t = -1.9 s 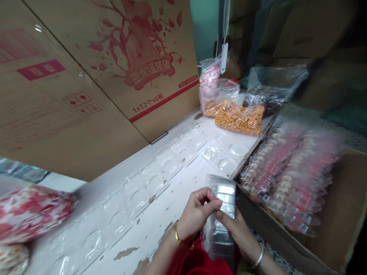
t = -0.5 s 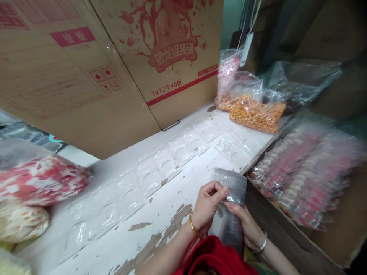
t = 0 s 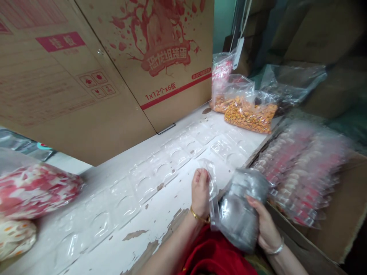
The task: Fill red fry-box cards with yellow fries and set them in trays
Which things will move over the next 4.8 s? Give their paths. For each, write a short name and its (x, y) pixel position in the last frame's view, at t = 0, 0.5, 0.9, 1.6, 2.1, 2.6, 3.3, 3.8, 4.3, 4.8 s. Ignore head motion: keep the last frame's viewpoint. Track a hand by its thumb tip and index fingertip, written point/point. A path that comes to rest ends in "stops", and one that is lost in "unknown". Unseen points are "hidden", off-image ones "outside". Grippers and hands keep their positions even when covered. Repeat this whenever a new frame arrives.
stack of clear plastic trays: (243, 209) (251, 214) (229, 226) (245, 229) (238, 230) (197, 249) (231, 243) outside (199, 260) outside
clear plastic tray: (210, 192) (215, 169) stops
clear plastic tray: hidden hidden hidden (202, 206) (202, 185) stops
clear plastic tray: hidden hidden hidden hidden hidden (182, 264) (176, 224) outside stops
left hand: (207, 169)/(207, 178) (211, 177)/(208, 170) (231, 207)/(220, 215) (186, 186)/(189, 191) (207, 203)/(208, 196) (187, 240)/(180, 258) (164, 219)/(153, 213) outside outside outside/(134, 265)
right hand: (249, 199)/(243, 197) (248, 207)/(244, 199) (225, 223)/(220, 210) (245, 217)/(239, 209) (238, 222)/(234, 201) (194, 254)/(186, 233) (231, 229)/(227, 221) outside/(151, 274) (201, 232)/(196, 233) outside/(169, 244)

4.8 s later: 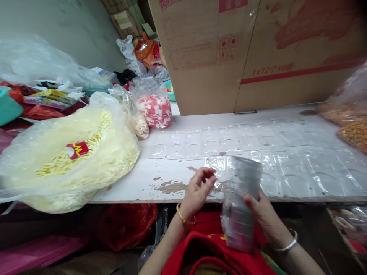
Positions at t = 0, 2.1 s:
stack of clear plastic trays: (241, 203) (213, 205)
left hand: (214, 178)/(215, 173) (140, 177)/(144, 178)
right hand: (240, 195)/(238, 181) (218, 187)/(215, 187)

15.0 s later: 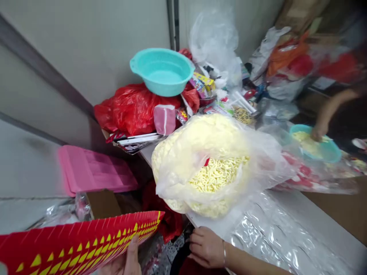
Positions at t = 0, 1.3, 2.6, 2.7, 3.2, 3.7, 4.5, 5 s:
stack of red fry-box cards: (80, 246) (248, 172) stops
red fry box with yellow logo: (206, 162) (206, 162) (235, 206) (233, 206) (221, 194) (227, 200) (231, 200) (224, 195)
right hand: (195, 251)/(192, 243) (266, 187)/(263, 180) (236, 210)/(243, 197) (236, 209)/(243, 196) (227, 201)/(234, 186) (232, 207)/(239, 191) (234, 206)/(242, 191) (230, 200)/(238, 185)

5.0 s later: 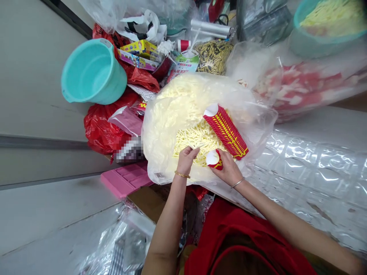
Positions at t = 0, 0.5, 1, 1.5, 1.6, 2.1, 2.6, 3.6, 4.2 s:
red fry box with yellow logo: (214, 160) (215, 161) (218, 161) (213, 159) (212, 159) (221, 163) (223, 160) (258, 177) (295, 160)
left hand: (199, 149)/(195, 155) (212, 160)/(211, 161) (200, 150)/(196, 150) (202, 148)/(199, 153) (207, 153)/(205, 156) (218, 164)/(222, 164) (205, 150)/(203, 148) (265, 195)/(272, 184) (291, 162)/(290, 165)
right hand: (212, 166)/(217, 149) (214, 169)/(214, 152) (217, 168)/(221, 152) (212, 166)/(216, 150) (210, 166)/(214, 150) (218, 169)/(219, 155) (221, 168)/(227, 151) (259, 185)/(261, 168) (284, 164)/(298, 149)

